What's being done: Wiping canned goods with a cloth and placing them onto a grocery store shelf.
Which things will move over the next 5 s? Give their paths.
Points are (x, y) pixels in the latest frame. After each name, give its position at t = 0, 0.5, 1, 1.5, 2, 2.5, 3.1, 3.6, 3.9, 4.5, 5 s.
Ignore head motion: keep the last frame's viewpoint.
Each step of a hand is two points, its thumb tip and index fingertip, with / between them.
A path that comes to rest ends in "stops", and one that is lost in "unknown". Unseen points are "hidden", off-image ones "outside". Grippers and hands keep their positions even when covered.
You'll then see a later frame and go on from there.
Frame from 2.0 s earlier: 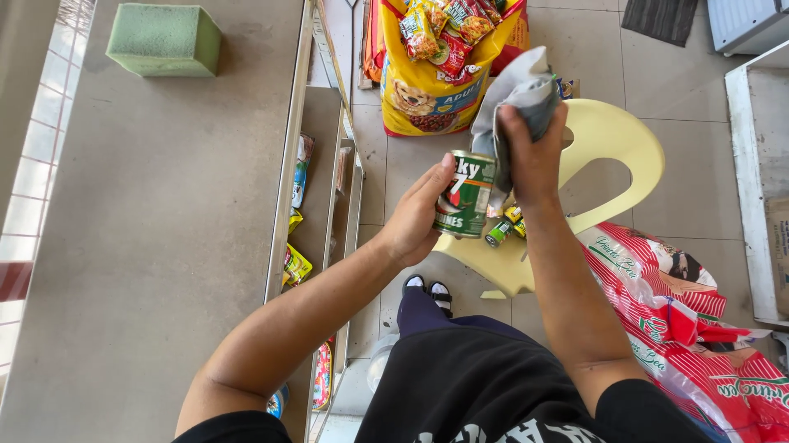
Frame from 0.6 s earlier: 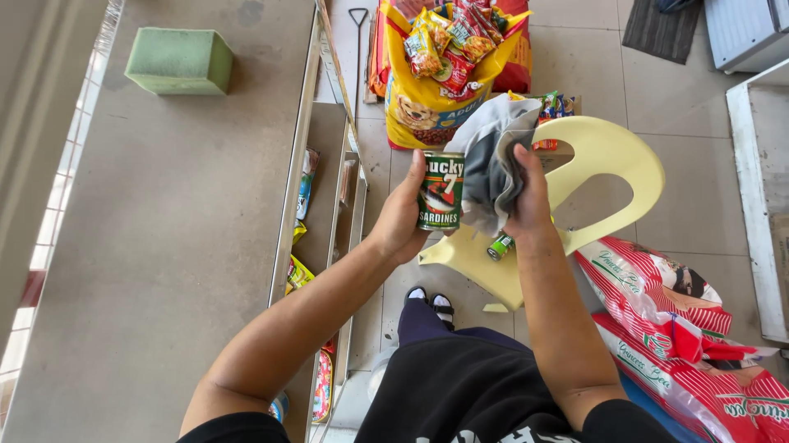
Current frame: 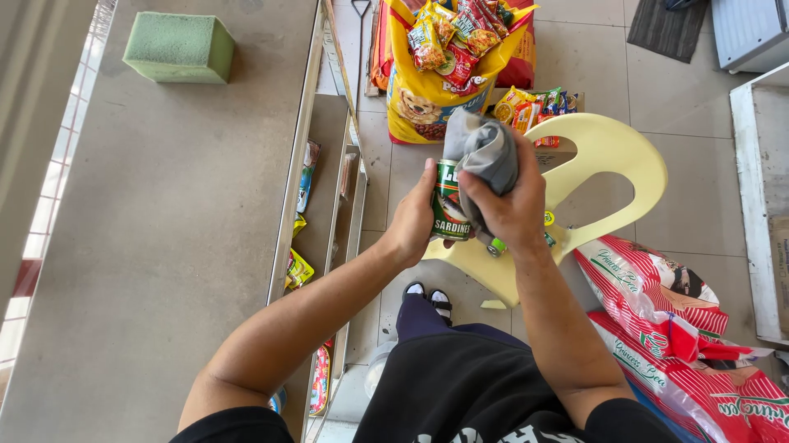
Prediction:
dark green Lucky 7 sardine can: (452, 201) (451, 197) (440, 186) (444, 194) (460, 202) (443, 195) (460, 202) (442, 186) (448, 197) (452, 184) (449, 195)
grey wiping cloth: (485, 158) (488, 150) (478, 181) (479, 170) (511, 138) (468, 188) (499, 138) (476, 179) (485, 160) (515, 147) (488, 161)
left hand: (425, 158)/(459, 189) (421, 155)/(467, 186) (402, 152)/(454, 176) (419, 152)/(452, 187) (446, 169)/(468, 184) (419, 154)/(456, 186) (435, 160)/(467, 193) (413, 145)/(458, 168) (430, 151)/(464, 183) (436, 156)/(446, 175) (435, 146)/(462, 168)
right hand: (453, 182)/(495, 123) (466, 163)/(491, 129) (468, 230)/(494, 148) (450, 204)/(480, 134) (527, 133)/(517, 123) (440, 230)/(473, 137) (475, 146)/(496, 118) (461, 219)/(487, 140) (451, 193)/(484, 128) (537, 143)/(519, 130) (452, 183)/(492, 127)

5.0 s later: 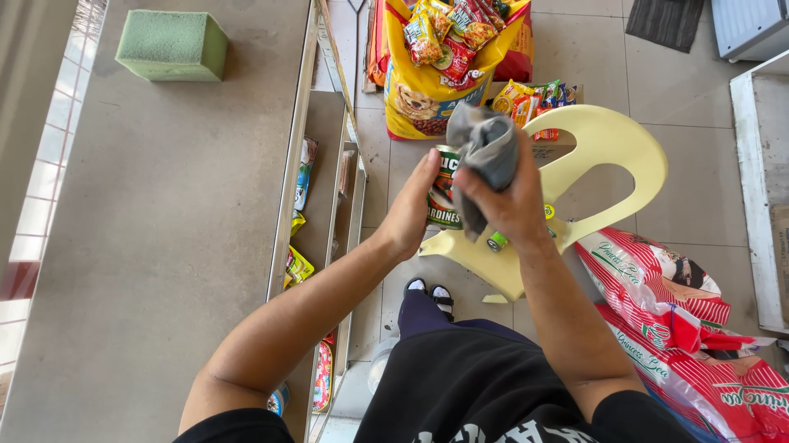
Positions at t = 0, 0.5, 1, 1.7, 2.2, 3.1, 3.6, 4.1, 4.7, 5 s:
dark green Lucky 7 sardine can: (445, 190) (454, 195) (447, 189) (453, 191) (443, 186) (457, 183) hidden hidden (460, 175) (450, 162)
grey wiping cloth: (483, 154) (511, 120) (478, 176) (516, 133) (472, 171) (531, 141) (467, 200) (460, 213) (481, 218) (454, 217)
left hand: (429, 140)/(458, 162) (433, 158)/(467, 175) (428, 149)/(455, 166) (439, 159)/(457, 166) (413, 138)/(461, 162) (484, 211)/(463, 156) (474, 203)/(468, 148) (481, 207)/(473, 152) (477, 209)/(469, 150) (466, 205)/(461, 144)
right hand: (448, 177)/(487, 119) (481, 140)/(510, 107) (445, 236)/(479, 127) (540, 127)/(520, 117) (442, 229)/(476, 124) (552, 167)/(533, 139) (451, 236)/(462, 172) (447, 259)/(453, 188) (456, 247)/(471, 187) (437, 244)/(446, 188)

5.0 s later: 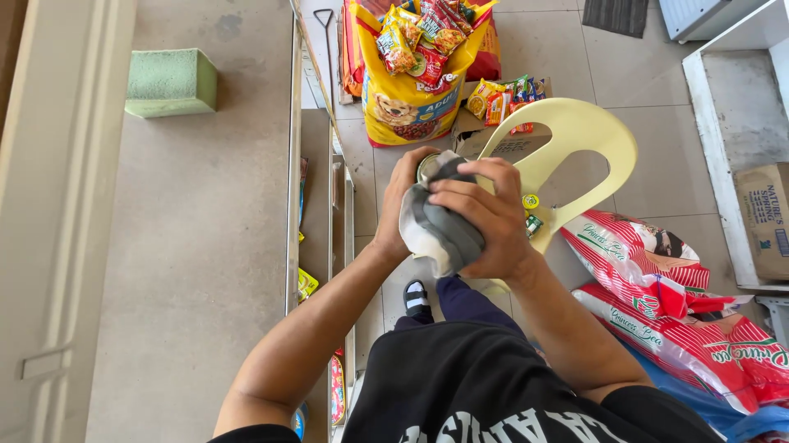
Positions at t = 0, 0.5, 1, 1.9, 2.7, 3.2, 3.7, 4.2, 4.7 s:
dark green Lucky 7 sardine can: (429, 169) (434, 176) (428, 176) (422, 169) (421, 160) (416, 156) (429, 155) (465, 154) (500, 169)
grey wiping cloth: (440, 221) (463, 218) (462, 199) (499, 186) (454, 193) (441, 202) (467, 221) (526, 205) (603, 194)
left hand: (448, 208)/(437, 151) (452, 208)/(442, 155) (446, 210)/(443, 154) (435, 159)/(421, 142) (408, 141)/(427, 158) (402, 142)/(418, 156) (415, 144)/(423, 147) (460, 139)/(456, 133) (476, 146)/(494, 141)
right hand: (428, 250)/(429, 195) (447, 246)/(445, 193) (447, 227)/(450, 174) (493, 195)/(485, 155) (439, 225)/(448, 173) (437, 243)/(437, 177) (468, 275)/(456, 193) (521, 256)/(512, 178) (579, 232)/(584, 167)

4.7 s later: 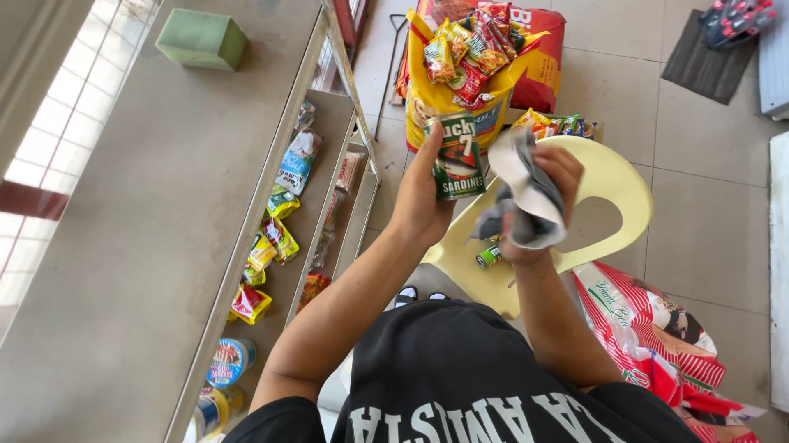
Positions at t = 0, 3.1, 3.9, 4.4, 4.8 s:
grey wiping cloth: (524, 191) (507, 308) (606, 426) (590, 374) (578, 335)
bright green 555 sardine can: (489, 256) (489, 256) (489, 256) (511, 268) (524, 270)
left hand: (432, 126)/(460, 131) (246, 318)/(181, 270) (513, 285)/(501, 275) (510, 283)/(495, 269) (521, 282)/(511, 270)
right hand: (488, 219)/(518, 164) (499, 313)/(509, 314) (599, 412)/(602, 423) unknown

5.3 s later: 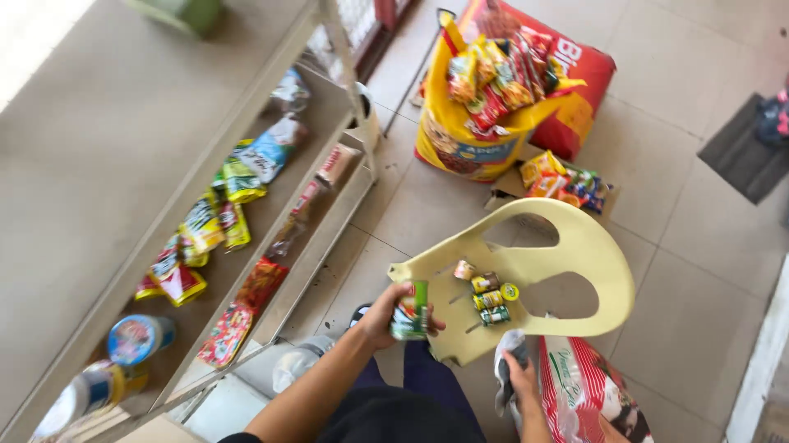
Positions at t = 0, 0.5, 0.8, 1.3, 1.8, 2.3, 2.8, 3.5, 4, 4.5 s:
grey wiping cloth: (508, 365) (458, 278) (386, 249) (334, 239) (315, 235) (293, 245) (308, 250) (310, 244) (329, 229) (336, 236)
bright green 555 sardine can: (411, 310) (359, 282) (327, 243) (318, 252) (301, 258) (279, 265) (299, 273) (308, 254) (318, 269) (321, 265)
left hand: (409, 286)/(428, 306) (349, 242)/(374, 256) (299, 189)/(346, 228) (300, 186)/(345, 217) (293, 199)/(335, 221) (274, 204)/(319, 212) (292, 207)/(337, 211) (298, 216)/(320, 232) (305, 236)/(327, 243) (313, 250)/(334, 238)
right hand: (506, 354)/(510, 355) (488, 268)/(466, 259) (369, 271)/(431, 229) (309, 238)/(342, 205) (284, 243)/(320, 199) (255, 294)/(310, 205) (277, 272)/(320, 217) (260, 286)/(333, 207) (290, 259)/(342, 220) (291, 286)/(367, 219)

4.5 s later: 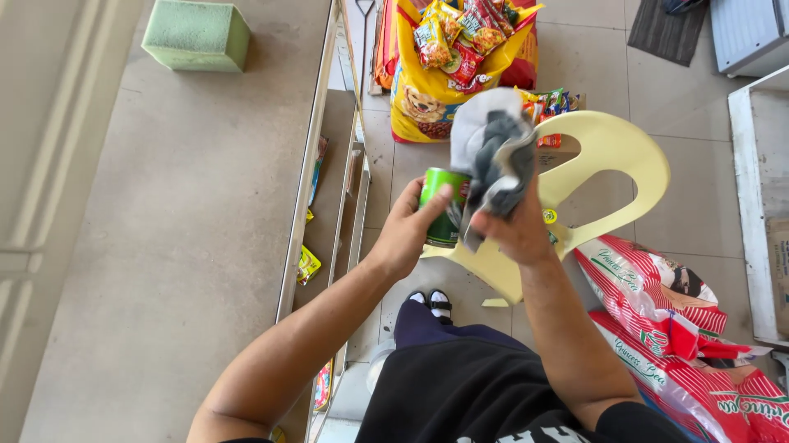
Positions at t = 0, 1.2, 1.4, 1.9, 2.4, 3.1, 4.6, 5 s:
grey wiping cloth: (494, 154) (486, 188) (491, 183) (486, 169) (474, 180) (503, 153) (500, 146) (510, 147)
bright green 555 sardine can: (443, 207) (452, 217) (453, 218) (460, 217) (448, 219) (469, 191) (462, 197) (474, 198)
left hand: (444, 189)/(442, 178) (460, 168)/(477, 172) (461, 170)/(476, 171) (463, 177)/(470, 169) (432, 147)/(479, 163) (456, 157)/(475, 153) (436, 147)/(481, 162) (452, 154)/(486, 167)
right hand: (467, 217)/(514, 129) (458, 241)/(512, 154) (468, 219)/(514, 151) (462, 204)/(499, 145) (450, 235)/(490, 144) (464, 226)/(516, 133) (470, 190)/(511, 136) (486, 186)/(518, 140)

